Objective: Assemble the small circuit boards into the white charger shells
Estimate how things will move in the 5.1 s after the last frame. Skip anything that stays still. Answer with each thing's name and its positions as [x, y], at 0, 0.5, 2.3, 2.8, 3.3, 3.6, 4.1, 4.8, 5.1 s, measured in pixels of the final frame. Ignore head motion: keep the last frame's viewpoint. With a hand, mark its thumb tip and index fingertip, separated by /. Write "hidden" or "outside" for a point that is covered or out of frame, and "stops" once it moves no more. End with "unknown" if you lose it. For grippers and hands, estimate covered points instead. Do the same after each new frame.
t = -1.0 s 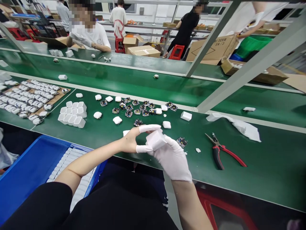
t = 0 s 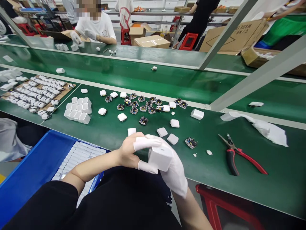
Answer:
white charger shell: [160, 158] [157, 143] [167, 71] [135, 72] stops
white charger shell: [87, 119] [87, 119] [87, 119] [87, 119] [87, 119] [87, 118] [89, 117] [154, 140] [155, 138]
white charger shell: [82, 118] [82, 118] [82, 118] [82, 118] [82, 118] [82, 117] [83, 117] [122, 133] [145, 142]
circuit board with white pad: [256, 104] [256, 104] [256, 104] [207, 89] [182, 91] [179, 93] [180, 97] [181, 103] [181, 103]
circuit board with white pad: [178, 102] [178, 102] [178, 102] [178, 102] [178, 102] [178, 102] [172, 93] [185, 105] [193, 112]
left hand: [157, 175]/[159, 145] [155, 148]/[155, 143] [132, 135]/[132, 125] [132, 139]/[134, 128] [119, 118]/[118, 110] [100, 115]/[97, 108] [92, 120]/[93, 113] [147, 152]/[161, 149] [144, 147]/[152, 141]
right hand: [165, 144]/[152, 135] [156, 147]/[157, 141] [169, 85]/[172, 84] [198, 90]/[203, 88] [184, 94]/[185, 92] [178, 94]/[180, 92] [171, 90]/[172, 89] unknown

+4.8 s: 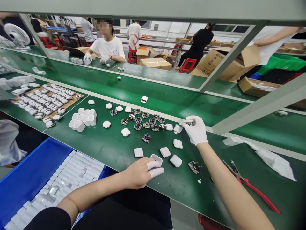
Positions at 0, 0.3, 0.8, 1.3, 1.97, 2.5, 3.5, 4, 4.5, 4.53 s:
white charger shell: [156, 160] [158, 157] [157, 157] [158, 161] [158, 162] [157, 168] [158, 168] [165, 173] [162, 174] [162, 174]
white charger shell: [125, 149] [149, 162] [145, 149] hidden hidden hidden hidden [142, 150] stops
circuit board with white pad: [189, 126] [197, 135] [181, 165] [184, 172] [179, 169] [164, 167] [161, 166] [169, 170] hidden hidden
left hand: [149, 173]/[164, 171] [146, 167]/[155, 162] [142, 155]/[150, 143] [155, 163]/[156, 156] [159, 168]/[160, 159] [156, 175]/[153, 166] [156, 172]/[155, 164] [161, 172]/[166, 163] [165, 184]/[162, 169] [165, 184]/[162, 170]

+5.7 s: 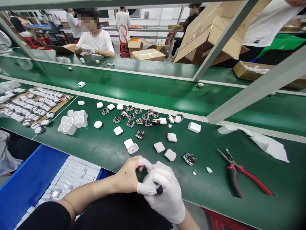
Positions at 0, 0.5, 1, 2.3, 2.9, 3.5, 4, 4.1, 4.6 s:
white charger shell: [152, 177] [158, 180] [154, 174] [157, 151] [140, 95] [119, 92] stops
white charger shell: [82, 122] [82, 122] [82, 122] [82, 122] [82, 122] [76, 123] [88, 128] [114, 140] [151, 161]
circuit board with white pad: [163, 121] [163, 121] [163, 121] [163, 121] [163, 121] [166, 119] [160, 147] [162, 151] [170, 158]
left hand: [158, 193]/[151, 174] [157, 179]/[153, 168] [157, 184]/[158, 157] [156, 151]/[159, 144] [142, 95]/[141, 87] [88, 128]/[86, 123] [94, 132]/[95, 132] [111, 149]/[115, 148] [147, 170]/[155, 162]
right hand: [147, 182]/[150, 185] [151, 174]/[156, 171] [160, 168]/[149, 167] [158, 159]/[162, 146] [173, 143]/[170, 137] [161, 122]/[163, 123] [154, 153]/[159, 136] [156, 157]/[161, 139] [173, 157]/[168, 149]

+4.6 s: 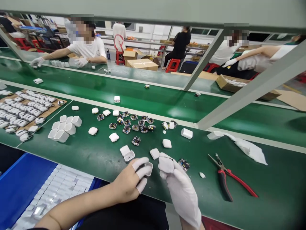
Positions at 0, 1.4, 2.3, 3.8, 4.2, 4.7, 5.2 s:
white charger shell: [148, 169] [144, 169] [141, 170] [141, 169] [141, 169] [143, 170] [144, 170]
circuit board with white pad: [166, 165] [148, 171] stops
left hand: [143, 178]/[152, 169] [147, 180]/[146, 170] [146, 181]/[143, 174] [145, 179]/[143, 173] [145, 180]/[140, 175] stops
right hand: [169, 164]/[163, 156] [152, 177]/[149, 162] [149, 174]/[145, 161] [149, 174]/[145, 162] [148, 174]/[144, 163] [146, 178]/[147, 158] [144, 170]/[144, 162]

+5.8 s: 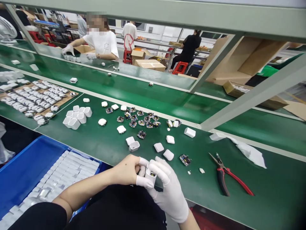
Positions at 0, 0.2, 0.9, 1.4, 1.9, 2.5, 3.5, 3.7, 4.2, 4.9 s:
white charger shell: [151, 177] [151, 180] [154, 180] [156, 171] [163, 171] [164, 166] [155, 154] [153, 144] [165, 102] [152, 97]
circuit board with white pad: [153, 174] hidden hidden hidden [157, 182] hidden hidden hidden hidden hidden
circuit board with white pad: [130, 141] [130, 141] [130, 141] [130, 141] [130, 141] [130, 141] [130, 141] [130, 141] [131, 139] [143, 153]
left hand: [153, 189]/[151, 176] [152, 196]/[152, 182] [151, 205]/[154, 186] [154, 202]/[152, 182] [158, 207]/[157, 182] [154, 187]/[161, 165] [149, 171]/[150, 155] [149, 164]/[150, 148] [126, 143]/[136, 135] [147, 162]/[145, 144]
right hand: [150, 180]/[152, 166] [149, 181]/[149, 171] [150, 184]/[148, 185] [152, 179]/[149, 181] [153, 183]/[161, 173] [158, 172]/[146, 168] [150, 168]/[148, 156] [147, 159]/[148, 152] [156, 99]/[160, 98] [147, 157]/[142, 142]

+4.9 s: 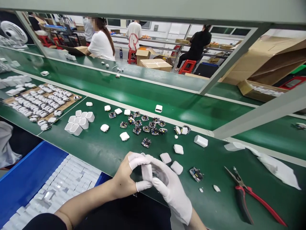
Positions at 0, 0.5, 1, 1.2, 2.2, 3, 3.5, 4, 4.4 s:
white charger shell: hidden hidden [142, 160] [143, 165] [149, 167] [145, 169] [144, 169] [145, 168] [150, 171]
circuit board with white pad: [147, 171] [156, 172] [161, 169] [163, 169] [159, 170] [148, 169] [147, 169] [148, 168] [152, 170]
left hand: [151, 182]/[149, 161] [149, 180]/[148, 157] [138, 167]/[145, 152] [140, 170]/[147, 156] [146, 175]/[150, 159] [147, 177]/[147, 166] [148, 177]/[147, 167] [147, 177]/[145, 169] [148, 173]/[150, 165]
right hand: [152, 178]/[146, 156] [162, 171]/[152, 160] [167, 165]/[160, 158] [165, 170]/[161, 160] [157, 175]/[162, 160] [149, 175]/[148, 159] [148, 174]/[145, 158] [146, 172]/[146, 160] [145, 173]/[145, 158]

